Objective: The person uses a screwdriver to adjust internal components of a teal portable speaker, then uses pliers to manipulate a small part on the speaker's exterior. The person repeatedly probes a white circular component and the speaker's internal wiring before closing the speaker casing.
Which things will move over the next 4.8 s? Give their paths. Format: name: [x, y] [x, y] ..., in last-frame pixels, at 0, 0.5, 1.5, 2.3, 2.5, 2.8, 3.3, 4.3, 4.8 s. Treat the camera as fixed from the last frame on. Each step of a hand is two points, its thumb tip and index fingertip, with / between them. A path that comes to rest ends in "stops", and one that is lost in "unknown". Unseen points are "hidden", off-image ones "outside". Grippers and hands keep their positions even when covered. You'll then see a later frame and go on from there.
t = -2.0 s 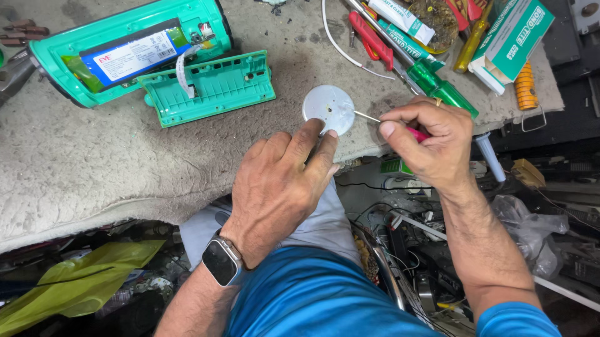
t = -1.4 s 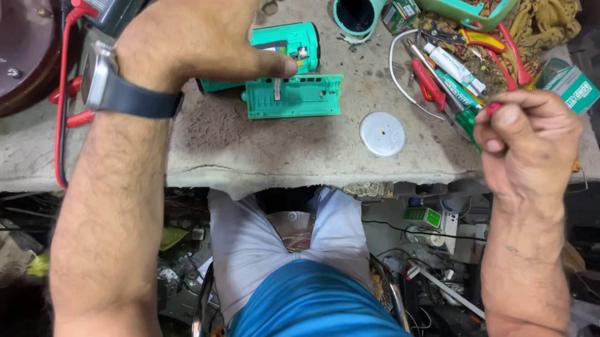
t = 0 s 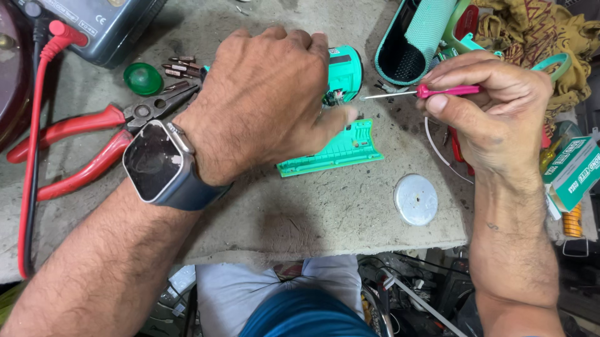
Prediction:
small pink-handled screwdriver: [425, 92] [406, 99] [390, 101] [394, 100] [398, 99] [401, 99] [397, 102] [407, 107] [396, 109]
left hand: [336, 113]/[301, 61] [338, 118]/[305, 63] [325, 110]/[305, 65] [320, 105]/[302, 68] stops
right hand: [429, 103]/[439, 86] [414, 104]/[423, 92] [399, 103]/[401, 92] [403, 104]/[407, 94] [404, 102]/[407, 96] [408, 105]/[410, 98] [406, 105]/[406, 98] [413, 114]/[424, 108] [405, 115]/[415, 109]

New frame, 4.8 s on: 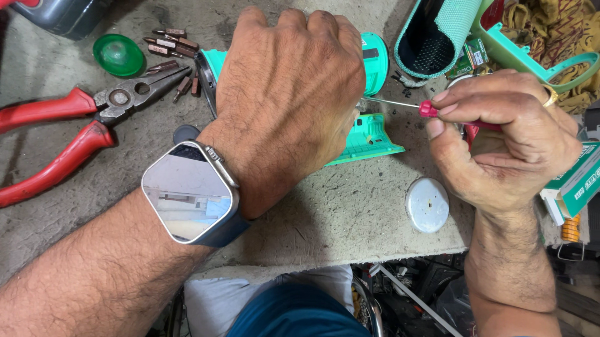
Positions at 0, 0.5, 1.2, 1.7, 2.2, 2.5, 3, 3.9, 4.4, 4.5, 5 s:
right hand: [439, 117]/[453, 113] [430, 116]/[450, 108] [434, 119]/[486, 98] [432, 117]/[484, 101] [429, 119]/[479, 101] [428, 119]/[479, 105] [425, 119]/[478, 103] [429, 116]/[486, 101] stops

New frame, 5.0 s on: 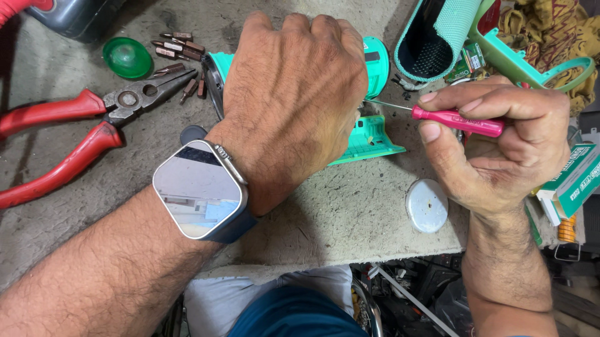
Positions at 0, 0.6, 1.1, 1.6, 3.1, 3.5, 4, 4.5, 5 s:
small pink-handled screwdriver: [434, 115] [434, 117] [436, 117] [436, 115] [430, 132] [426, 131] [429, 135] [434, 136] [426, 140]
left hand: [339, 101]/[327, 51] [338, 100]/[327, 52] [343, 104]/[328, 52] [343, 100]/[326, 51] [346, 113]/[326, 55] [349, 114]/[326, 57] [345, 108]/[326, 52] [343, 110]/[324, 51] [349, 114]/[324, 58]
right hand: [429, 118]/[482, 105] [427, 124]/[479, 108] [429, 121]/[483, 105] [431, 120]/[484, 108] [424, 132]/[466, 126] [422, 130]/[464, 125] [422, 134]/[456, 129] [427, 135]/[461, 134] [421, 130]/[452, 136]

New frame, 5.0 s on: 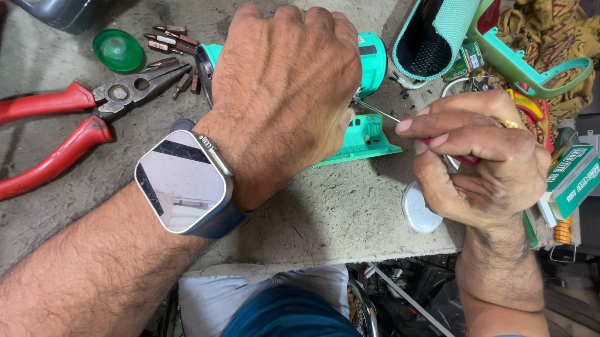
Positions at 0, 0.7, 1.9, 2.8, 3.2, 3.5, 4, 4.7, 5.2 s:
small pink-handled screwdriver: [423, 139] [419, 141] [420, 140] [421, 140] [421, 138] [423, 138] [424, 136] [435, 133] [434, 134]
left hand: [346, 112]/[321, 54] [349, 112]/[317, 51] [358, 119]/[319, 49] [347, 116]/[321, 48] [341, 110]/[320, 48] [341, 106]/[321, 47] [360, 113]/[319, 49] [393, 127]/[320, 49] [382, 124]/[317, 48]
right hand: [418, 128]/[449, 135] [414, 133]/[444, 138] [414, 130]/[447, 135] [416, 134]/[449, 137] [417, 134]/[449, 134] [415, 132]/[448, 135] [419, 133]/[455, 133] [425, 127]/[466, 128] [424, 126]/[462, 130]

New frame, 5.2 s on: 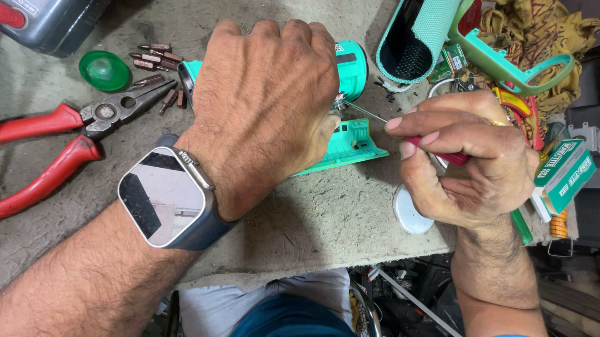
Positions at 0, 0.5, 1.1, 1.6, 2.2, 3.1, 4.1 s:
small pink-handled screwdriver: [412, 139] [417, 139] [424, 134] [520, 110] [538, 269] [496, 252] [468, 259]
teal portable speaker body: [274, 80] [274, 79] [276, 79] [292, 80] [328, 116] [319, 141] [319, 141]
left hand: [364, 130]/[297, 60] [376, 135]/[298, 61] [359, 130]/[300, 58] [364, 139]/[328, 37] [380, 154]/[356, 96] [454, 265]/[475, 200] [449, 276]/[455, 214]
right hand: [403, 131]/[437, 133] [408, 131]/[444, 131] [416, 133]/[462, 126] [520, 120]/[572, 119] [527, 266]/[541, 257] [492, 260]/[502, 254] [463, 263]/[475, 258]

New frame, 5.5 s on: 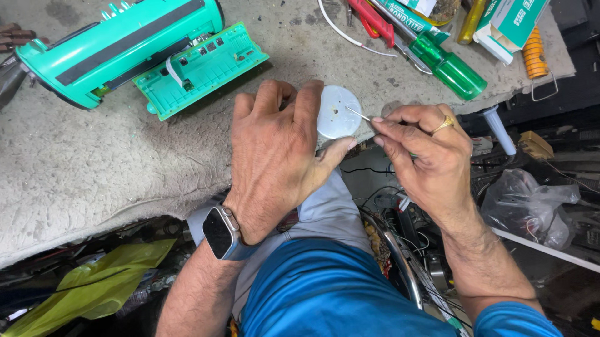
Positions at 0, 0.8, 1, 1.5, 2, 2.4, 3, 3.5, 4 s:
small pink-handled screwdriver: [377, 124] [397, 146] [391, 150] [377, 150] [394, 131] [425, 117] outside outside outside
teal portable speaker body: [123, 45] [123, 45] [123, 45] [123, 45] [123, 45] [123, 45] [124, 17] outside [109, 1]
left hand: [354, 146]/[319, 87] [359, 147]/[319, 74] [359, 151]/[319, 76] [359, 153]/[315, 74] [362, 163]/[310, 65] [311, 149]/[252, 43] [202, 26]/outside [180, 15]/outside outside
right hand: [376, 139]/[378, 120] [385, 143]/[397, 128] [378, 150]/[387, 135] [365, 149]/[371, 134] [404, 133]/[395, 123] [437, 118]/[428, 105] outside outside outside

